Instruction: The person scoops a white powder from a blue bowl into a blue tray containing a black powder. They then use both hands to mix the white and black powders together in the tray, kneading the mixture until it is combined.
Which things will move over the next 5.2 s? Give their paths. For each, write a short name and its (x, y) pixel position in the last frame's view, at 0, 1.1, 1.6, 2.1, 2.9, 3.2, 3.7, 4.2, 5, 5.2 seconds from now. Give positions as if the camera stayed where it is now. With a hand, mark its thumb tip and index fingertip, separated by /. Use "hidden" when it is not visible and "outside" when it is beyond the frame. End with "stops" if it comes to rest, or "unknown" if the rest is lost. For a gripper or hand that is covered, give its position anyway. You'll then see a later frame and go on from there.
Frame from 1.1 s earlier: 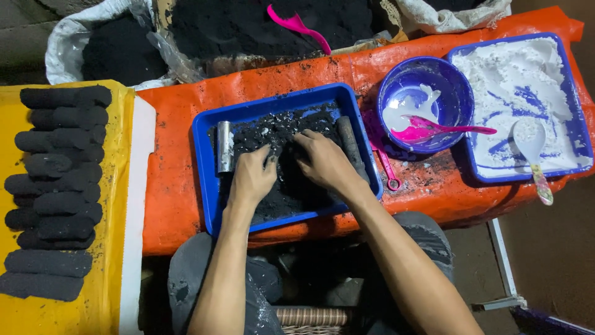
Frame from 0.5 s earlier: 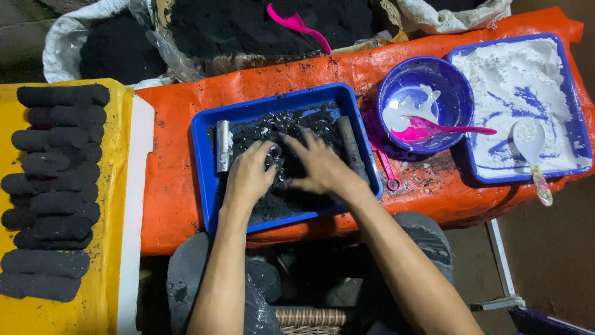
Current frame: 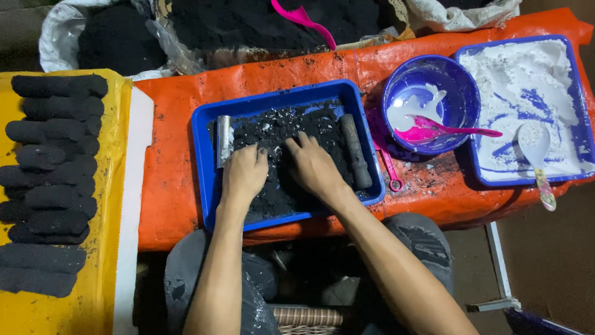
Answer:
left hand: (264, 151)/(267, 164) (271, 151)/(264, 125) (275, 155)/(273, 133) (273, 155)/(274, 136) (270, 158)/(271, 126) (271, 158)/(269, 129) (271, 157)/(269, 132) (272, 158)/(270, 134) (270, 158)/(271, 139) (270, 158)/(271, 139)
right hand: (295, 172)/(288, 144) (290, 156)/(294, 142) (297, 148)/(298, 142) (294, 147)/(302, 124) (301, 135)/(303, 132) (305, 132)/(302, 146) (297, 138)/(299, 149) (298, 154)/(303, 124) (296, 145)/(294, 135) (297, 147)/(295, 140)

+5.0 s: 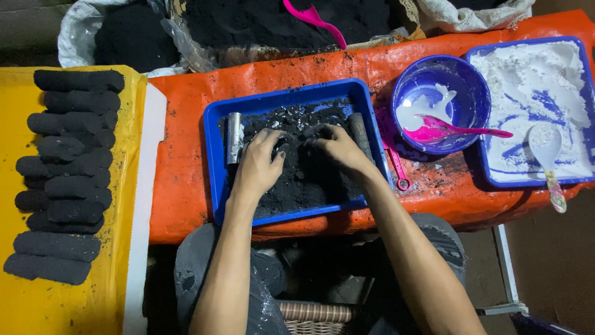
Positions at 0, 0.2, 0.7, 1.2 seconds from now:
left hand: (280, 154)/(282, 135) (280, 154)/(282, 135) (278, 152)/(274, 134) (277, 189)/(276, 166)
right hand: (307, 142)/(305, 133) (307, 144)/(306, 137) (305, 156)/(309, 150) (307, 169)/(312, 165)

